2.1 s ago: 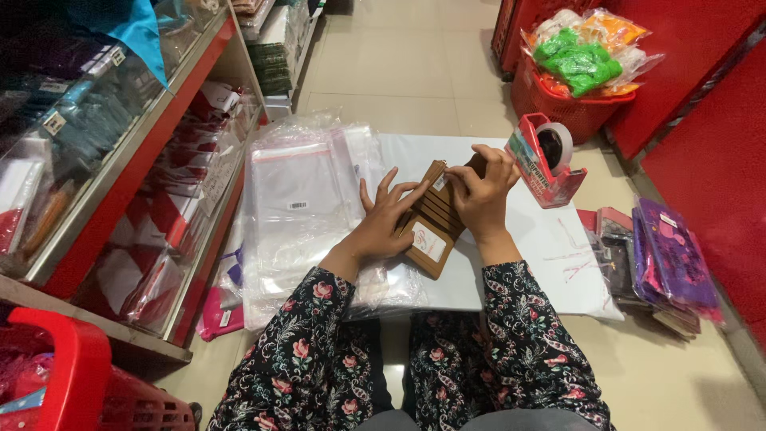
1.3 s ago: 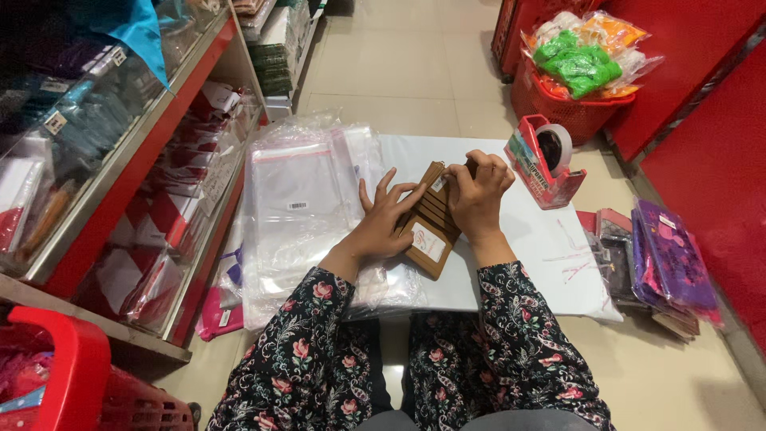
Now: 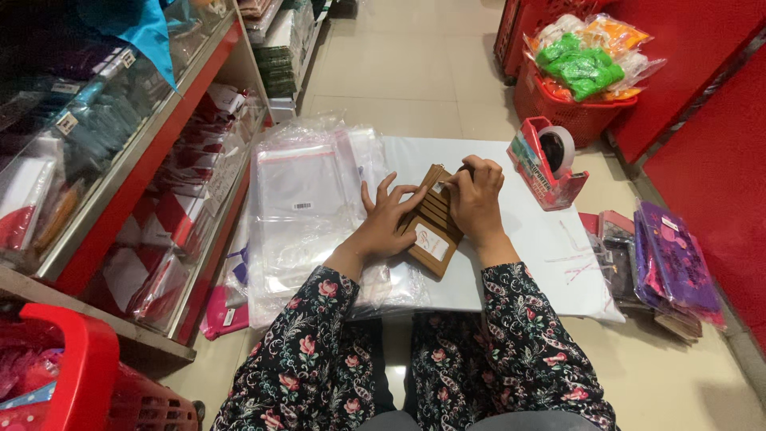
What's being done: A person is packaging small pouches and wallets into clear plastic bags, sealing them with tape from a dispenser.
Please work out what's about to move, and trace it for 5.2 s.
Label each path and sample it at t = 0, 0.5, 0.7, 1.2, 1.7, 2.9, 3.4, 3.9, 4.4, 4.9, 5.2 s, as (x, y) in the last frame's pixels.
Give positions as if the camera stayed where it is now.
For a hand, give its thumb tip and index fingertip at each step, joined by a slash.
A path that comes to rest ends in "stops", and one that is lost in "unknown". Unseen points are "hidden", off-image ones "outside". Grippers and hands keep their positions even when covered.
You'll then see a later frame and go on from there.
brown wallet: (436, 223) (436, 223) (436, 224) (436, 224) (438, 223) (438, 221) (439, 217) (421, 210) (414, 211) stops
small white barcode sticker: (438, 188) (438, 191) (439, 191) (449, 186) (461, 181) (448, 196) (446, 189) (445, 191) (433, 192) (423, 185) (425, 174)
left hand: (411, 239)/(427, 188) (410, 239)/(427, 188) (411, 239)/(428, 189) (411, 239)/(427, 191) (429, 267)/(429, 190) (412, 209)/(407, 185) (419, 210)/(405, 175) (407, 193)/(397, 187) (404, 189)/(391, 187) (401, 189)/(388, 191) (397, 188)/(388, 190)
right hand: (448, 180)/(453, 183) (444, 186)/(453, 189) (445, 187)/(452, 191) (446, 188)/(453, 194) (479, 177)/(471, 179) (453, 203)/(462, 195) (458, 194)/(476, 190) (445, 204)/(460, 195) (426, 218)/(439, 192) (424, 217)/(431, 186) (427, 218)/(431, 180)

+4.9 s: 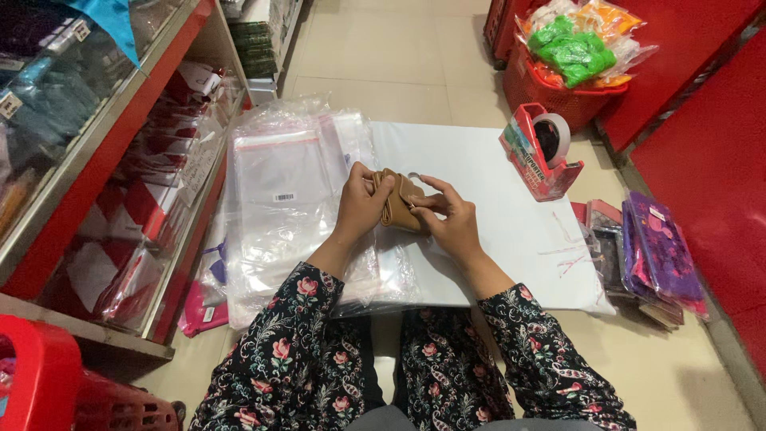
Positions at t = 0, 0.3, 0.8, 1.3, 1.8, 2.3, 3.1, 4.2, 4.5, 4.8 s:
brown wallet: (402, 202) (400, 203) (397, 204) (413, 210) (420, 198) (417, 204) (413, 203) (414, 205) (418, 206) (421, 206)
small white barcode sticker: (413, 175) (416, 163) (415, 165) (466, 137) (483, 137) (415, 184) (408, 183) (403, 183) (412, 183) (415, 183)
left hand: (390, 179)/(376, 180) (386, 178)/(376, 179) (384, 179)/(377, 179) (404, 184)/(399, 182) (405, 189)/(398, 173) (400, 186)/(393, 178) (403, 188)/(394, 178) stops
right hand: (414, 209)/(422, 176) (417, 210)/(422, 169) (416, 213)/(419, 170) (419, 197)/(468, 142) (437, 191)/(490, 149) (422, 188)/(427, 184) (415, 180)/(426, 187) (412, 181)/(435, 182) (425, 180)/(459, 162) (540, 147)/(547, 140)

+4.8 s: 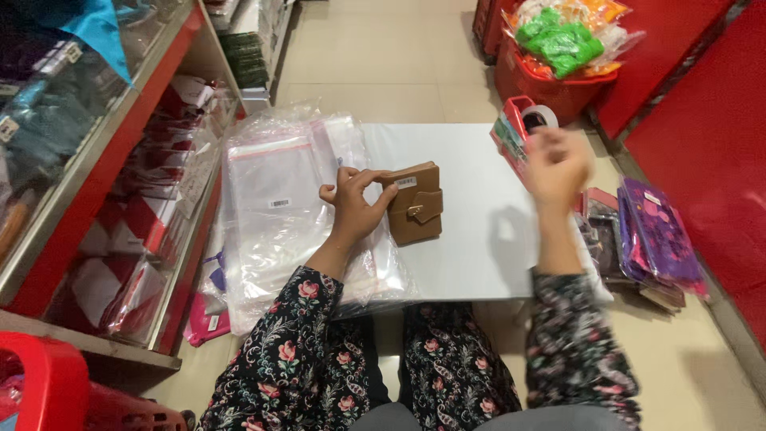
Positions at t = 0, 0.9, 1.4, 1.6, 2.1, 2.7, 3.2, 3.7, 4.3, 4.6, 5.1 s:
right hand: (527, 139)/(534, 132) (552, 142)/(558, 149) (564, 148)/(566, 155) (561, 157)/(565, 161) (561, 159)/(564, 170) (489, 169)/(492, 167) (424, 180)/(407, 132) (411, 182)/(383, 145) (410, 181)/(386, 138) (409, 182)/(387, 136) (407, 181)/(392, 136)

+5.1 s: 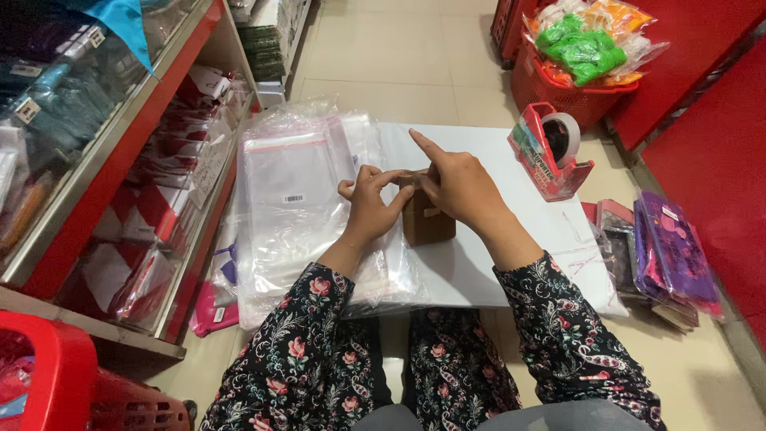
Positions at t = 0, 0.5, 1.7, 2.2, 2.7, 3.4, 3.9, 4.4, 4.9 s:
right hand: (426, 181)/(414, 134) (428, 178)/(438, 145) (452, 178)/(454, 158) (590, 157)/(586, 160) (573, 149)/(583, 155) (578, 164)/(582, 167) (580, 167)/(580, 177) (589, 171)/(591, 177) (447, 189)/(440, 190)

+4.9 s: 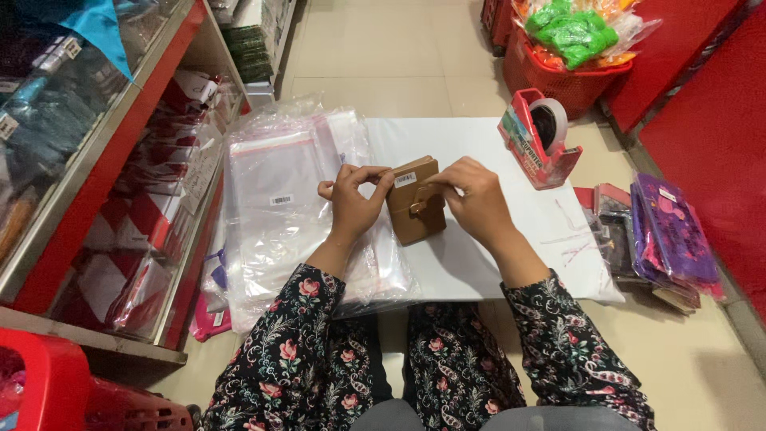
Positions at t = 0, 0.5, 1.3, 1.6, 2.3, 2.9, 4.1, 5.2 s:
brown wallet: (414, 201) (412, 204) (410, 205) (409, 204) (418, 201) (420, 203) (445, 201) (442, 200)
small white barcode sticker: (405, 180) (401, 180) (400, 180) (402, 180) (408, 178) (408, 178) (438, 176) (435, 177)
left hand: (394, 176)/(390, 172) (394, 175)/(390, 170) (393, 178)/(392, 171) (392, 178)/(391, 171) (398, 177)/(394, 173) (402, 191)/(393, 170) (360, 309)/(356, 231) (391, 244)/(386, 199)
right hand: (434, 181)/(427, 183) (405, 190)/(392, 144) (408, 189)/(393, 140) (405, 188)/(389, 146) (417, 181)/(427, 138) (424, 184)/(443, 150) (456, 174)/(463, 176) (453, 185)/(476, 175)

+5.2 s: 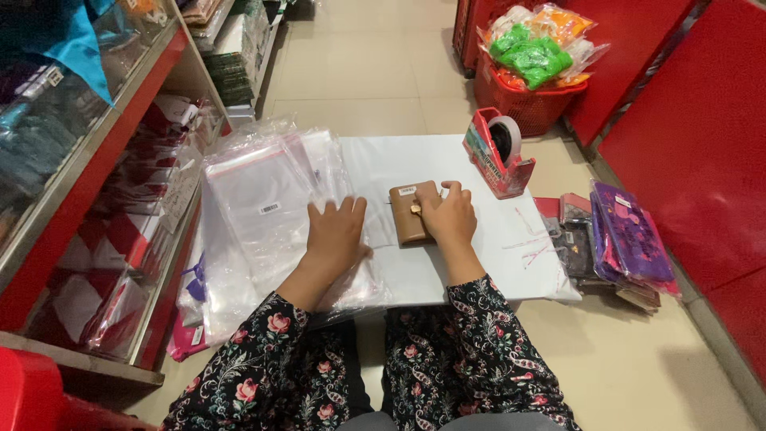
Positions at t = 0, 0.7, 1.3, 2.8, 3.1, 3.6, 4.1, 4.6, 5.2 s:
brown wallet: (414, 212) (417, 215) (414, 216) (426, 202) (435, 181) (425, 186) (426, 194) (425, 197) (420, 197)
clear plastic bag: (353, 233) (382, 206) (385, 208) (368, 200) (377, 198) (375, 197) (370, 199) stops
left hand: (365, 254)/(360, 212) (377, 192)/(376, 177) (367, 186)/(370, 186) (361, 176)/(357, 178) (367, 179)/(363, 181) (366, 179)/(367, 188) (371, 183)/(368, 188) (368, 179)/(367, 183) (369, 183)/(373, 181)
right hand: (423, 198)/(445, 188) (413, 190)/(428, 172) (412, 185)/(415, 177) (445, 218)/(422, 189) (449, 199)/(438, 166) (441, 207)/(427, 175) (440, 202)/(423, 179) (429, 209)/(420, 179) (421, 216)/(419, 185)

